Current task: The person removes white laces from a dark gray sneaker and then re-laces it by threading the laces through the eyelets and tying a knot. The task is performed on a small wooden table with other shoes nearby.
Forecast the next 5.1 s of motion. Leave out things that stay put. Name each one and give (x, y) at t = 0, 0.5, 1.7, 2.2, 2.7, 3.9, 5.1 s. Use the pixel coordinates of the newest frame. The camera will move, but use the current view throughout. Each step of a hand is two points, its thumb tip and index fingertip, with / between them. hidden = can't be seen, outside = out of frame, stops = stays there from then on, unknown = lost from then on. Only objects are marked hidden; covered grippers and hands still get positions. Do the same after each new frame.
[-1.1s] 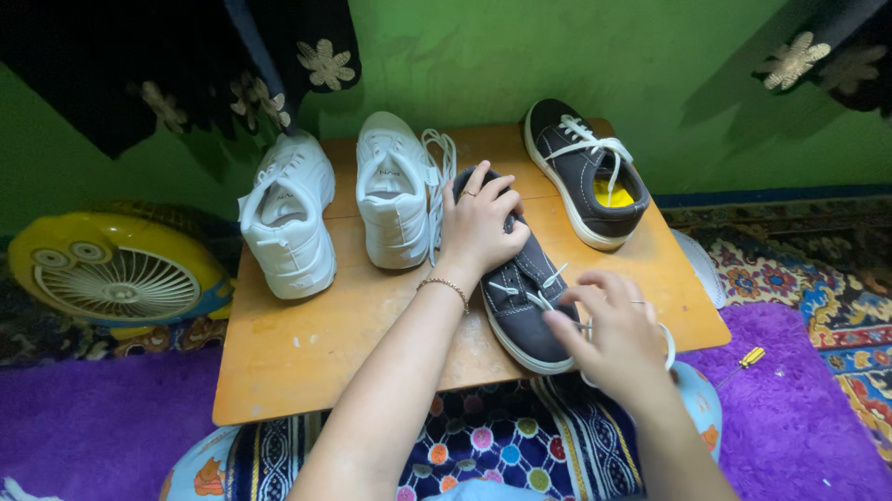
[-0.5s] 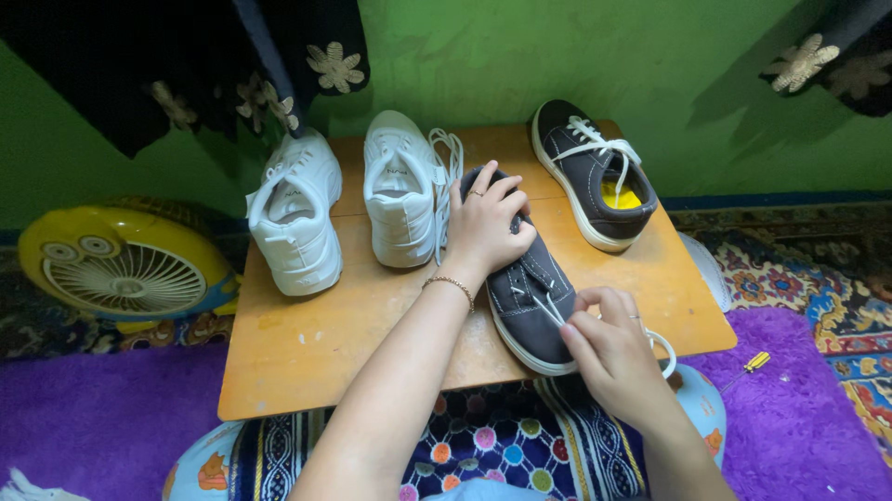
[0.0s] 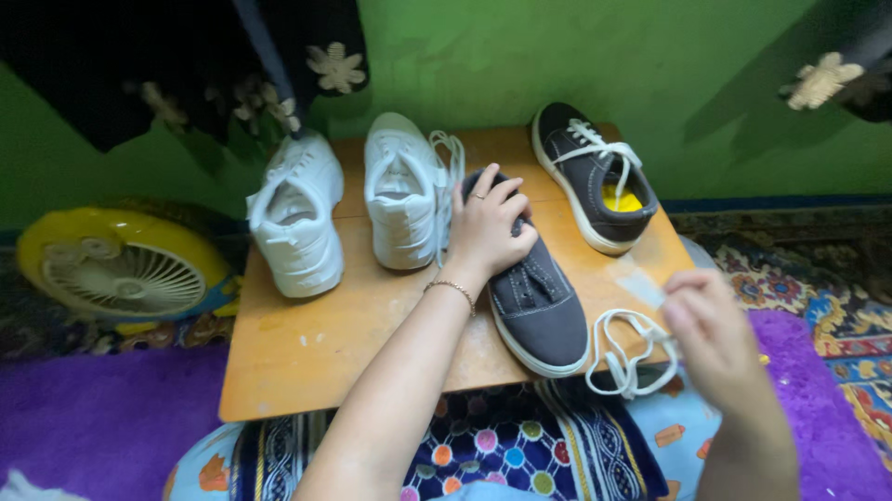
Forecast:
dark gray sneaker with yellow insole: (528, 278) (536, 273) (507, 178) (518, 177) (522, 184) stops
white shoelace: (631, 348) (640, 338) (640, 332) (642, 333) (640, 330) (566, 249) (590, 294)
left hand: (524, 229)/(521, 218) (484, 241)/(501, 221) (560, 151)/(553, 128) (578, 164)/(575, 147) (597, 225)/(619, 195) (539, 260)/(540, 266) (483, 320)/(481, 311)
right hand: (675, 308)/(672, 313) (653, 271)/(656, 274) (630, 285)/(636, 282) (631, 282)/(636, 280) (633, 276)/(631, 277) (575, 266)/(560, 258) (671, 290)/(658, 280)

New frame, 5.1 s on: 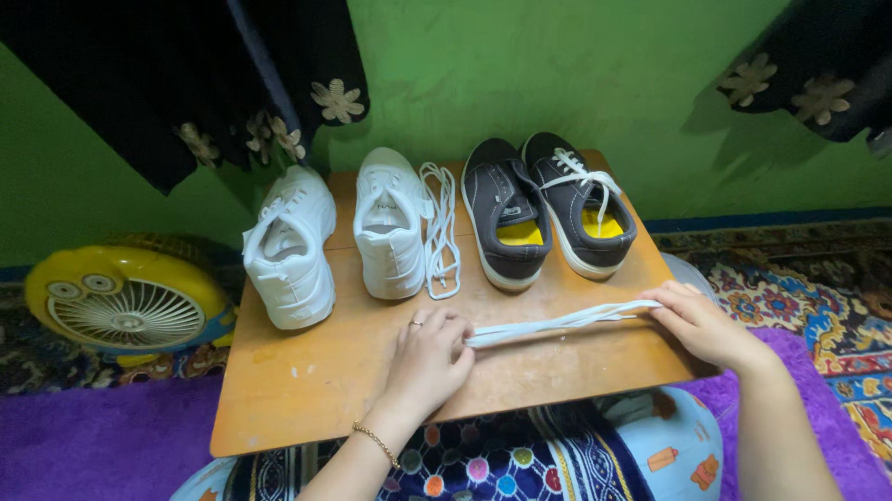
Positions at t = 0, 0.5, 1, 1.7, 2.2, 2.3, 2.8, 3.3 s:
dark gray sneaker with tied white laces: (578, 205) (578, 205) (578, 205) (583, 204) (644, 190) (634, 187) (414, 349) (413, 356)
white shoelace: (564, 323) (568, 326) (587, 313) (581, 322) (566, 337) stops
left hand: (466, 350)/(464, 340) (499, 351)/(504, 330) (520, 341)/(531, 328) (519, 345)/(530, 324) (477, 310)/(475, 283) (433, 299)/(427, 269) (247, 343)/(276, 321) (304, 368)/(295, 348)
right hand: (653, 312)/(640, 303) (613, 343)/(601, 308) (649, 305)/(637, 295) (589, 252)/(615, 239) (685, 246)/(711, 250) (697, 279)/(725, 278) (484, 396)/(499, 375) (483, 397)/(488, 371)

